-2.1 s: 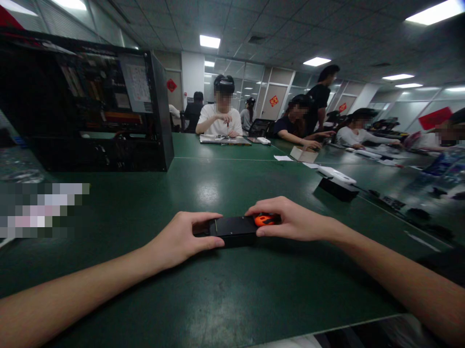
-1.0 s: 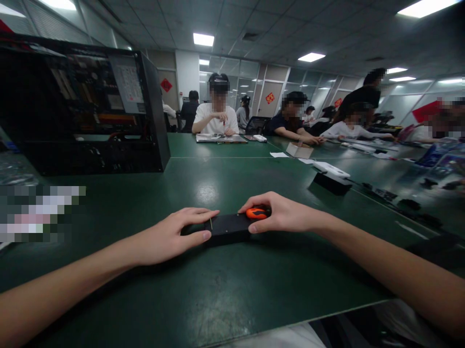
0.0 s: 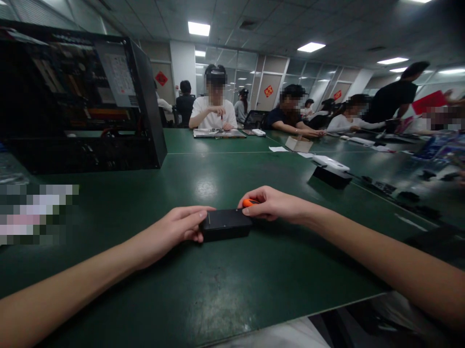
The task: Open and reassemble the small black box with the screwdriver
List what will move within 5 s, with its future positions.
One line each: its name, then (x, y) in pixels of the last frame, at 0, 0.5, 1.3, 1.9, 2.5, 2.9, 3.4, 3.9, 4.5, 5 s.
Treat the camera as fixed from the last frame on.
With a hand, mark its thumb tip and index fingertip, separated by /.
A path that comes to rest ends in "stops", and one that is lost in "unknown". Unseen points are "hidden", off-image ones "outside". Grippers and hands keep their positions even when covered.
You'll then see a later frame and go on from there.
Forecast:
orange and black screwdriver: (248, 203) (249, 204) (250, 204) (248, 204) (280, 174) (262, 174) (260, 177) (259, 177) (265, 182) (262, 182)
black box base with green circuit board: (226, 231) (225, 233) (225, 232) (227, 232) (231, 231) (238, 232) (238, 230) (231, 229) stops
flat black box lid: (226, 219) (225, 220) (225, 221) (226, 219) (230, 218) (238, 220) (237, 218) (227, 219) (233, 216) (234, 220)
left hand: (213, 213)/(219, 212) (212, 219)/(218, 217) (208, 214)/(217, 218) (224, 225)/(222, 212) (223, 230)/(235, 209) (225, 235)/(241, 222) (222, 233)/(236, 219) (223, 249)/(240, 226) (227, 264)/(252, 241) (226, 261)/(254, 240)
right hand: (240, 215)/(239, 214) (239, 216)/(238, 215) (237, 216)/(238, 215) (235, 215)/(236, 216) (272, 156)/(265, 151) (262, 159)/(261, 155) (263, 173)/(252, 154) (256, 176)/(254, 147) (257, 180)/(259, 138) (261, 177)/(257, 140)

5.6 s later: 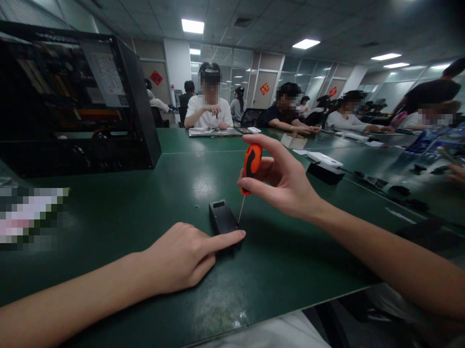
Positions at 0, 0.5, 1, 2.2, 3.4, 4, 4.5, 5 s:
orange and black screwdriver: (248, 181) (237, 178) (232, 178) (265, 228) (247, 190) (244, 194) (231, 207) (241, 201)
black box base with green circuit board: (225, 228) (224, 226) (223, 226) (213, 228) (203, 224) (199, 225) stops
flat black box lid: (225, 219) (225, 219) (224, 218) (211, 219) (201, 217) stops
left hand: (210, 251)/(243, 235) (211, 255)/(244, 235) (215, 255)/(244, 237) (211, 239)/(227, 216) (216, 231)/(211, 213) (213, 229)/(210, 213) (208, 226)/(212, 209) (204, 224)/(206, 212)
right hand: (241, 186)/(241, 140) (233, 186)/(241, 144) (230, 183)/(230, 147) (265, 235)/(290, 250) (244, 177)/(254, 177) (237, 180)/(246, 188) (236, 215)/(234, 204) (244, 195)/(244, 199)

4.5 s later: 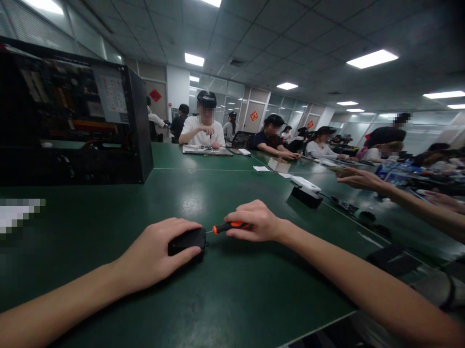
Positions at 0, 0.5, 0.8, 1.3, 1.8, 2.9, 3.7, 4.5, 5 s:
orange and black screwdriver: (223, 228) (232, 222) (235, 216) (239, 216) (228, 227) (228, 233) (224, 236) (226, 221) hidden
flat black box lid: (188, 239) (188, 237) (188, 237) (189, 237) (190, 238) (191, 235) (184, 213) (182, 219) (188, 231)
left hand: (199, 248)/(203, 230) (195, 246)/(197, 233) (194, 245)/(197, 231) (195, 244)/(197, 230) (193, 253)/(199, 227) (191, 239)/(193, 229) (183, 210)/(185, 216) (177, 207)/(173, 218) (184, 215)/(189, 226)
right hand: (228, 237)/(226, 226) (235, 216)/(236, 220) (236, 213)/(239, 216) (241, 220)/(243, 220) (224, 238)/(221, 233) (231, 240)/(213, 230) (231, 243)/(215, 236) (219, 226)/(211, 204) (197, 231)/(187, 222)

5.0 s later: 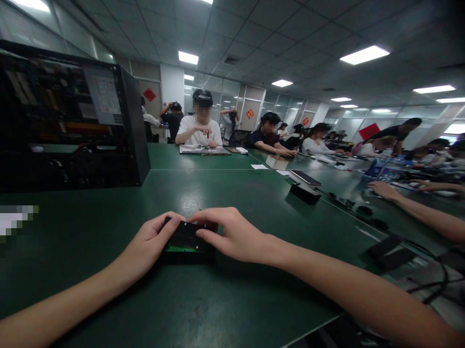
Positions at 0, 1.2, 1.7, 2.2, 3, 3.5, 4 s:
black box base with green circuit board: (189, 251) (178, 253) (312, 194) (345, 224) stops
flat black box lid: (189, 235) (181, 213) (185, 217) (189, 224) (311, 185) (349, 211) (349, 213)
left hand: (184, 218)/(189, 229) (180, 213)/(178, 211) (182, 217)/(181, 215) (186, 221)/(186, 220) (193, 246)/(204, 239) (195, 247)/(205, 247) (193, 249)/(204, 255)
right hand: (198, 235)/(188, 225) (182, 276)/(174, 237) (307, 195)/(306, 188) (298, 184)/(301, 183) (301, 190)/(297, 184) (344, 211)/(343, 209) (333, 202)/(334, 206)

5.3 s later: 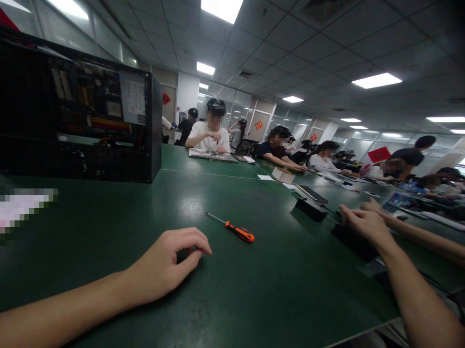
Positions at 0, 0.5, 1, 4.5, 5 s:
small closed black box: (311, 210) (311, 210) (310, 210) (207, 240) (209, 243)
left hand: (201, 253)/(210, 262) (200, 254)/(210, 263) (203, 246)/(211, 252) (206, 242)/(209, 229) (204, 243)/(211, 232)
right hand: (339, 207)/(345, 225) (332, 209)/(338, 224) (309, 206)/(316, 207) unknown

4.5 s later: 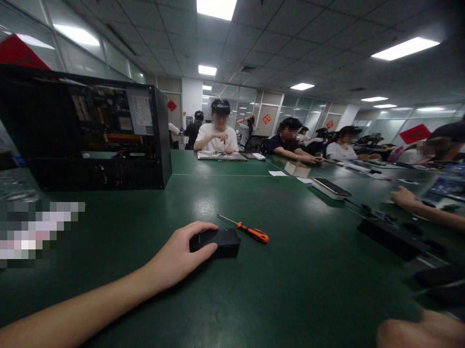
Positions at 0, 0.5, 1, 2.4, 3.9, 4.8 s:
orange and black screwdriver: (246, 230) (246, 230) (246, 230) (261, 205) (235, 212) (249, 220)
left hand: (217, 244)/(221, 230) (216, 245)/(223, 234) (219, 244)/(218, 226) (222, 252)/(230, 239) (231, 253)/(233, 237) (226, 253)/(216, 214)

